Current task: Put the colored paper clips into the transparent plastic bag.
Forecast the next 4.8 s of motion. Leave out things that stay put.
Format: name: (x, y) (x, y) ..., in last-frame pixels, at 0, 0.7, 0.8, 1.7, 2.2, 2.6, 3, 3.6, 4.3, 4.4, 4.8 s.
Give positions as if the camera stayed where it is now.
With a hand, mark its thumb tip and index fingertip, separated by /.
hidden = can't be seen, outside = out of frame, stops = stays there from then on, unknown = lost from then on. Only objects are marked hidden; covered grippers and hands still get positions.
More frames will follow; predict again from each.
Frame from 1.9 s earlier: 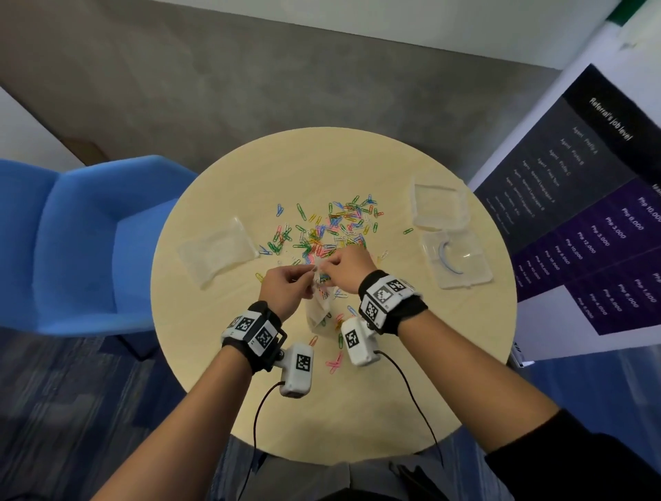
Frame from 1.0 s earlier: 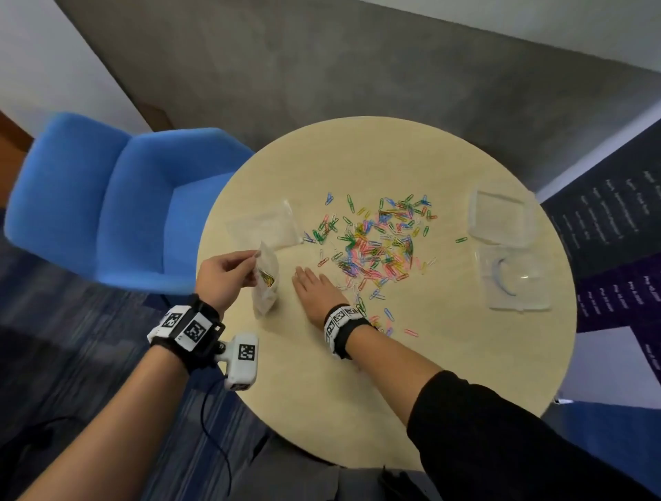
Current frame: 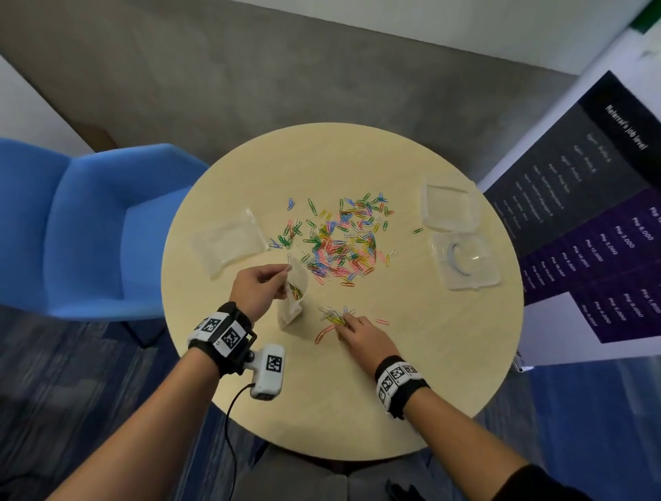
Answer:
transparent plastic bag: (292, 293) (330, 290) (339, 289) (313, 275) (305, 280) (306, 285) (314, 288) (332, 282) (328, 260) stops
colored paper clips: (342, 246) (364, 227) (371, 224) (350, 239) (351, 241) (351, 242) (350, 240) (348, 217) (343, 233) (344, 234) (336, 235)
left hand: (283, 273)/(290, 269) (324, 267)/(329, 265) (333, 265)/(337, 263) (301, 254)/(306, 250) (296, 259)/(300, 255) (296, 265)/(303, 260) (307, 269)/(313, 264) (329, 249)/(331, 245) (318, 242)/(322, 236) stops
right hand: (353, 351)/(341, 334) (371, 259)/(369, 252) (364, 256)/(359, 249) (363, 288)/(347, 269) (363, 374)/(364, 306) (338, 335)/(331, 321) (365, 289)/(359, 283) (345, 263)/(332, 249) (370, 204)/(375, 186) (364, 206)/(366, 193) (365, 245)/(361, 239)

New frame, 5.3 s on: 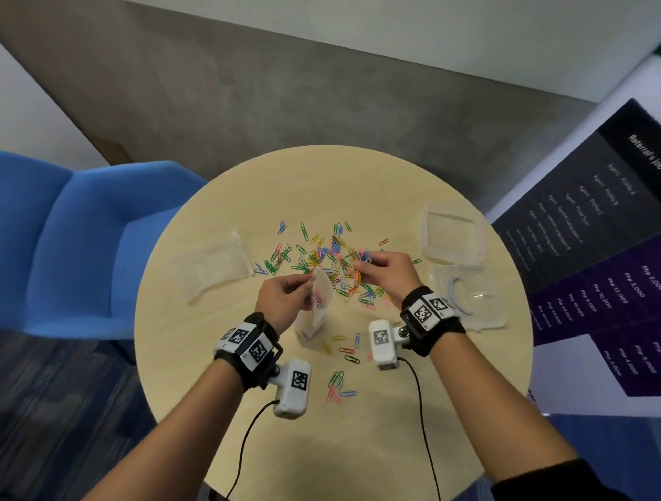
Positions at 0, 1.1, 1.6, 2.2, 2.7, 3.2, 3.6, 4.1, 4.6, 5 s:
transparent plastic bag: (314, 304) (309, 306) (292, 308) (303, 312) (303, 319) (284, 314) (287, 315) (289, 315) (298, 320) (304, 328)
colored paper clips: (336, 263) (328, 264) (315, 263) (319, 280) (297, 287) (297, 287) (309, 298) (317, 283) (323, 283) (315, 272)
left hand: (307, 284)/(312, 277) (299, 284)/(303, 276) (271, 289)/(276, 283) (296, 289)/(300, 283) (301, 287)/(305, 280) (261, 292)/(268, 285) (266, 294)/(272, 286) (269, 297)/(275, 288) (289, 299)/(294, 292) (302, 299)/(307, 293)
right hand: (355, 264)/(356, 256) (365, 270)/(360, 263) (314, 306)/(319, 283) (345, 279)/(344, 270) (317, 292)/(308, 277) (315, 412)/(295, 389) (336, 406)/(320, 357) (319, 337)/(323, 302) (355, 310)/(345, 309) (309, 295)/(310, 293)

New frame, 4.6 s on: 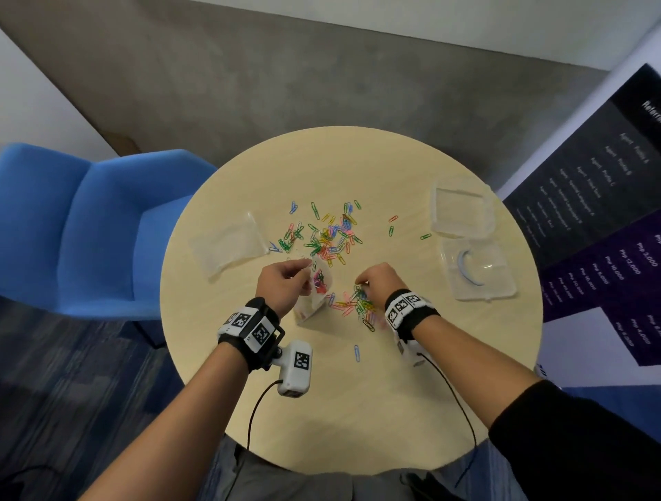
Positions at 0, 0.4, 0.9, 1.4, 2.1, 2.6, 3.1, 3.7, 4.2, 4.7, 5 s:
transparent plastic bag: (314, 289) (320, 297) (316, 286) (306, 288) (292, 298) (301, 294) (292, 302) (239, 291) (247, 294) (256, 291) (262, 289)
colored paper clips: (337, 253) (330, 240) (330, 240) (332, 253) (326, 244) (326, 246) (321, 233) (312, 256) (328, 239) (335, 267) (335, 275)
left hand: (305, 270)/(309, 264) (317, 270)/(322, 264) (305, 269)/(310, 268) (297, 266)/(301, 264) (280, 282)/(285, 278) (293, 281)/(297, 279) (289, 270)/(296, 267) (220, 275)/(227, 267) (240, 275)/(245, 268) (249, 273)/(254, 267) (256, 269)/(261, 264)
right hand: (367, 282)/(358, 282) (324, 265)/(324, 264) (360, 261)/(354, 252) (360, 353)/(381, 295) (337, 309)/(334, 299) (356, 278)/(354, 272) (305, 272)/(297, 271) (292, 218)/(296, 203) (287, 266)/(275, 252) (317, 245)/(331, 216) (336, 243)/(332, 244)

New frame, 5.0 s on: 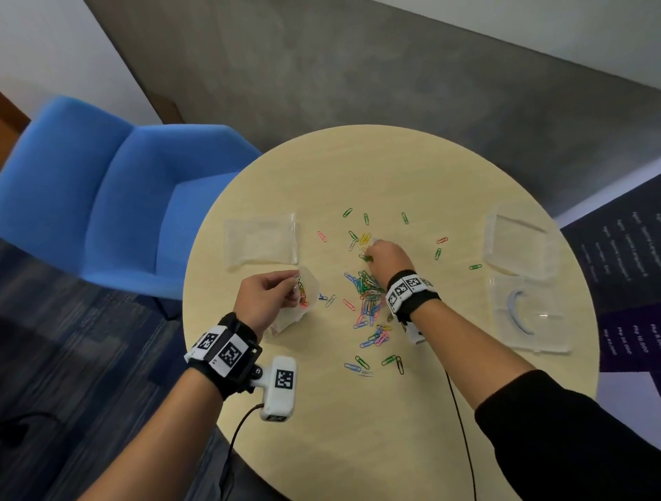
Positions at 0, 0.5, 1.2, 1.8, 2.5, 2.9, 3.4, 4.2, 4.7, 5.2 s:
transparent plastic bag: (295, 302) (342, 309) (331, 322) (326, 306) (327, 316) (316, 313) (290, 300) (286, 301) (289, 304) (298, 304)
colored paper clips: (369, 291) (376, 295) (387, 279) (371, 308) (379, 326) (374, 247) (374, 247) (375, 283) (365, 309) (357, 311)
left hand: (292, 279)/(298, 273) (340, 288)/(345, 283) (339, 290)/(337, 273) (317, 284)/(324, 269) (333, 284)/(340, 288) (323, 274)/(327, 274) (280, 272)/(285, 265) (282, 276)/(286, 271) (283, 282)/(288, 277) (295, 281)/(298, 276)
right hand: (377, 258)/(371, 258) (372, 271)/(370, 262) (349, 302)/(348, 305) (375, 301)/(367, 291) (349, 295)/(345, 293) (332, 287)/(323, 285) (377, 222)/(377, 217) (317, 280)/(308, 253) (366, 229)/(367, 211) (347, 305)/(341, 281)

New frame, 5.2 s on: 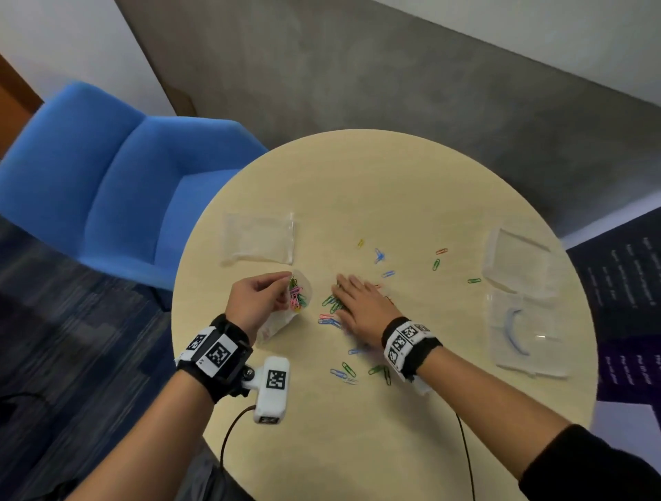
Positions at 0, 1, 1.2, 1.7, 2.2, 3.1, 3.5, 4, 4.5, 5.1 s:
transparent plastic bag: (287, 304) (301, 309) (298, 308) (299, 309) (305, 311) (330, 325) (326, 324) (331, 312) (294, 310) (302, 314)
colored paper clips: (346, 315) (360, 321) (360, 323) (351, 324) (378, 333) (380, 400) (380, 400) (380, 400) (380, 400) (401, 362)
left hand: (286, 279)/(290, 274) (298, 284)/(302, 278) (294, 284)/(298, 278) (297, 283)/(300, 278) (305, 285)/(308, 282) (344, 299)/(343, 288) (339, 294)/(338, 274) (332, 291)/(332, 271) (295, 285)/(299, 265) (302, 294)/(306, 273)
right hand: (338, 309)/(335, 284) (375, 283)/(376, 273) (363, 260)/(370, 237) (363, 312)/(371, 294) (346, 342)/(338, 321) (348, 299)/(352, 314) (344, 292)/(338, 286) (343, 323)/(354, 311) (316, 412)/(299, 408) (341, 353)/(333, 326)

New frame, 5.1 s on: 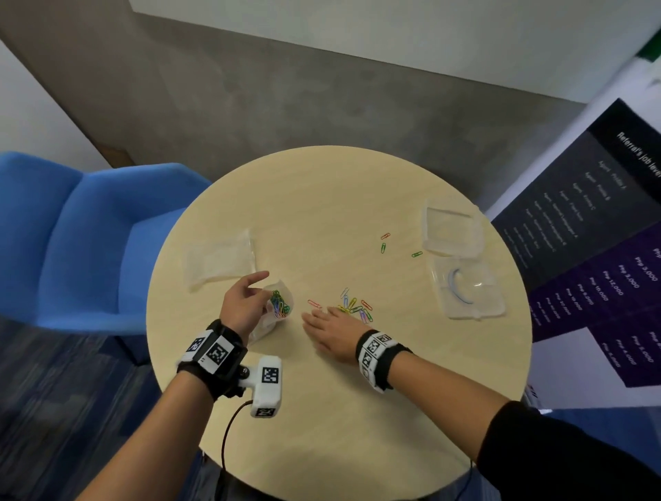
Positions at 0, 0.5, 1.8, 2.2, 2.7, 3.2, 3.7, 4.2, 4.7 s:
transparent plastic bag: (272, 311) (281, 305) (297, 300) (295, 304) (294, 308) (303, 301) (312, 300) (294, 302) (277, 304)
colored paper clips: (350, 310) (347, 333) (347, 327) (342, 329) (328, 322) (347, 322) (334, 317) (334, 317) (316, 319)
left hand: (267, 292)/(268, 275) (276, 287)/(276, 270) (293, 281)/(290, 267) (291, 288)/(289, 272) (295, 291)/(289, 286) (302, 280)/(302, 282) (308, 282)/(309, 285) (286, 274)/(285, 277) (278, 281)/(277, 283)
right hand: (315, 341)/(305, 320) (319, 317)/(317, 307) (359, 295)/(356, 278) (345, 320)/(344, 297) (330, 329)/(329, 314) (350, 301)/(352, 295) (315, 277)/(317, 275) (303, 271)/(295, 266) (320, 305)/(308, 286)

